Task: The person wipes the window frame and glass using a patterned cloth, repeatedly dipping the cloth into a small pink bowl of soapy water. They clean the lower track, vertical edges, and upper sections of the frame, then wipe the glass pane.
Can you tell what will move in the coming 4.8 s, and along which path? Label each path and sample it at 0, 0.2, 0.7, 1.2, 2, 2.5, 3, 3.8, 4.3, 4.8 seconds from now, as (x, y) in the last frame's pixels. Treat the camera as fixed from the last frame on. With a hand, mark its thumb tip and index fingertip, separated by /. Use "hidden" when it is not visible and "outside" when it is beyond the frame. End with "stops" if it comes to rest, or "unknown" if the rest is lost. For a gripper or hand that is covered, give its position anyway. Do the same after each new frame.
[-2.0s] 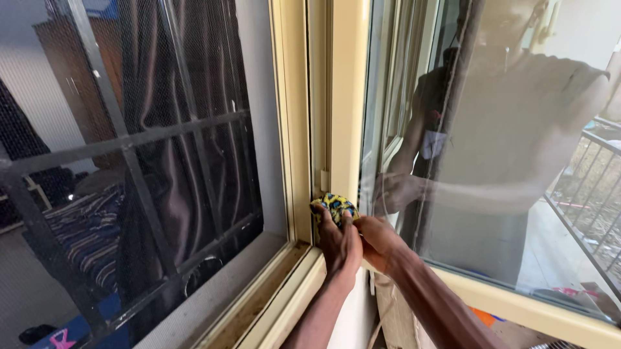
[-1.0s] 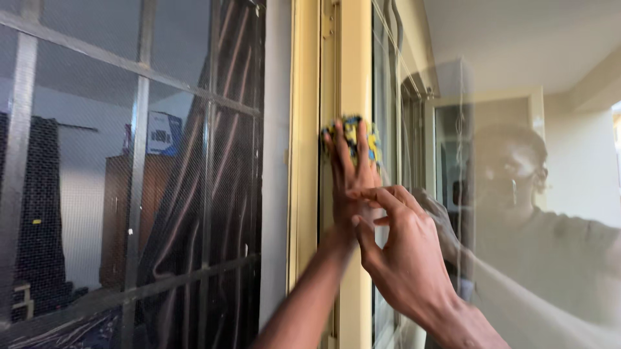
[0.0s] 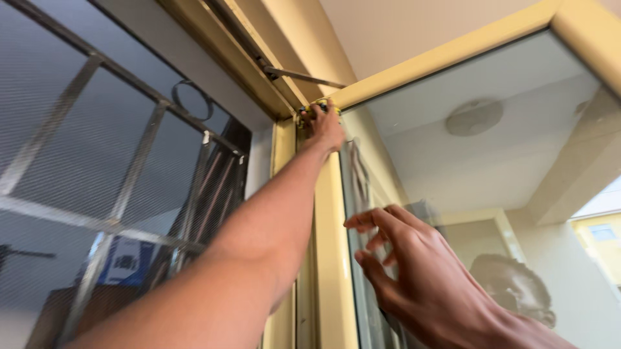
yellow and blue leopard-print cloth: (317, 113) (316, 105) (395, 57) outside outside outside outside outside outside outside
cream-framed glass window sash with handle: (485, 252) (485, 252) (485, 252) (485, 252) (485, 252) (485, 252) (523, 270) (531, 303) (589, 332) (589, 332)
left hand: (336, 131)/(329, 98) (334, 114)/(330, 97) (408, 85)/(411, 54) (570, 21)/outside outside outside outside outside outside outside
right hand: (364, 258)/(353, 225) (421, 246)/(409, 216) (525, 153)/(515, 124) outside outside outside outside outside outside outside

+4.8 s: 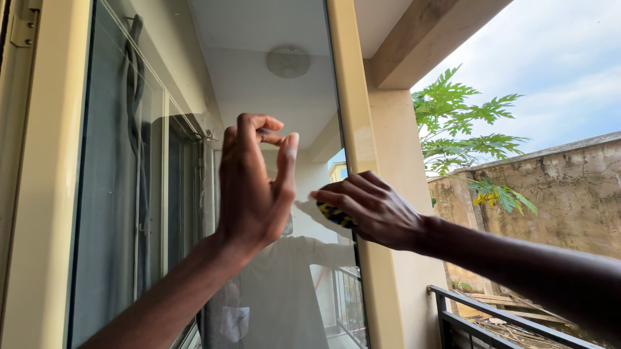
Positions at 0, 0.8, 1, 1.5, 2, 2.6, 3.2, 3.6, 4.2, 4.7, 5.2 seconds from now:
yellow and blue leopard-print cloth: (337, 213) (417, 179) (389, 250) (408, 244) (383, 210) (381, 252) (393, 145) (373, 66) (378, 128) (347, 30) (339, 29)
cream-framed glass window sash with handle: (215, 189) (217, 183) (215, 191) (230, 194) (280, 181) (330, 186) (368, 184) (348, 185) (318, 189) (299, 199) (284, 203)
left hand: (289, 140)/(276, 130) (352, 183)/(350, 179) (371, 208)/(371, 196) (401, 193)/(388, 207) (378, 175)/(364, 205) (376, 176)/(367, 202) (399, 178)/(392, 212) (390, 183)/(384, 219) (382, 192)/(371, 225) (358, 203)/(350, 237) (340, 197)/(338, 236)
right hand: (345, 213)/(313, 194) (406, 194)/(404, 187) (374, 273)/(390, 241) (400, 257)/(405, 254) (386, 221)/(382, 202) (388, 252)/(376, 233) (398, 149)/(394, 127) (370, 75)/(380, 47) (363, 141)/(390, 97) (339, 40)/(360, 9) (327, 42)/(349, 12)

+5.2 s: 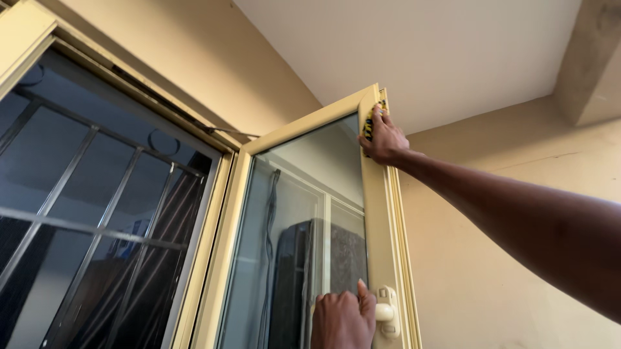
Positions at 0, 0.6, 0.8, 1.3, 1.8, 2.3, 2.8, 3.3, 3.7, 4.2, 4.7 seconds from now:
yellow and blue leopard-print cloth: (373, 123) (375, 233) (363, 174) (391, 218) outside hidden hidden hidden hidden hidden hidden
cream-framed glass window sash with handle: (299, 286) (294, 283) (290, 286) (297, 288) outside outside outside hidden hidden hidden hidden
left hand: (363, 282)/(356, 325) (377, 277)/(371, 320) (378, 281)/(372, 328) (380, 281)/(378, 331) outside unknown
right hand: (361, 139)/(381, 105) (379, 252)/(366, 242) (381, 199)/(385, 190) (370, 232)/(382, 235) outside unknown

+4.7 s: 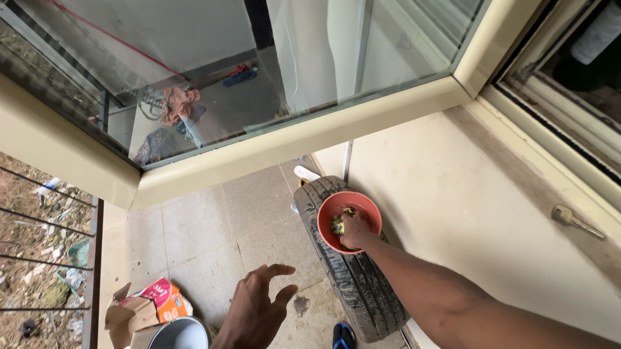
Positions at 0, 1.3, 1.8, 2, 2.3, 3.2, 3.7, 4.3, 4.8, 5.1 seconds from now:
left hand: (297, 287)/(293, 271) (328, 260)/(329, 246) (326, 256)/(324, 244) (323, 253)/(322, 240) (321, 256)/(319, 244) (324, 237)/(325, 224) (316, 256)/(315, 244) (310, 246)/(310, 235) (316, 243)/(315, 231) (323, 244)/(320, 231)
right hand: (344, 241)/(344, 216) (337, 206)/(332, 211) (333, 215)/(341, 211) (342, 239)/(343, 213) (332, 216)/(341, 224) (340, 194)/(338, 212) (330, 204)/(335, 211) (334, 182)/(338, 204) (337, 196)/(342, 214) (332, 202)/(329, 209)

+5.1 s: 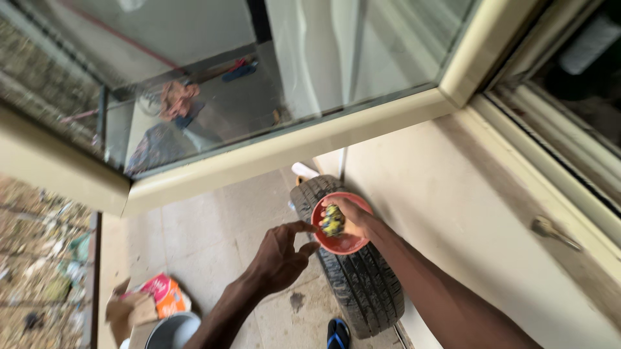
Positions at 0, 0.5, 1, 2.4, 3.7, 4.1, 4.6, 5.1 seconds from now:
yellow and blue leopard-print cloth: (332, 220) (343, 259) outside hidden hidden hidden outside outside
left hand: (314, 247)/(312, 234) (329, 270)/(322, 261) outside unknown
right hand: (327, 203)/(323, 210) (355, 245)/(338, 245) outside unknown

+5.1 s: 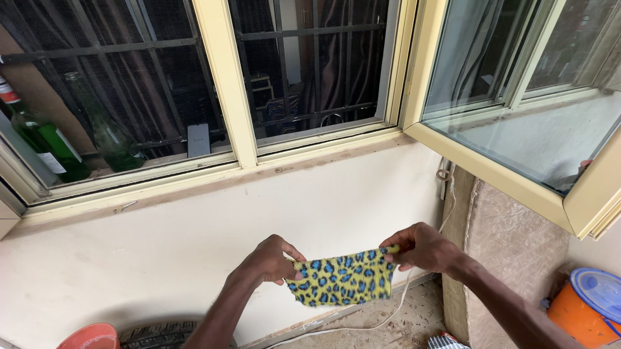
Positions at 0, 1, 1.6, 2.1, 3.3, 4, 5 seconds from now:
yellow and blue leopard-print cloth: (342, 278) (326, 209) (385, 127) outside hidden hidden outside
left hand: (299, 277)/(299, 264) (333, 175)/(325, 192) (406, 144)/(407, 136) outside outside outside outside
right hand: (386, 259)/(382, 250) (331, 189)/(336, 192) (430, 120)/(417, 126) outside unknown

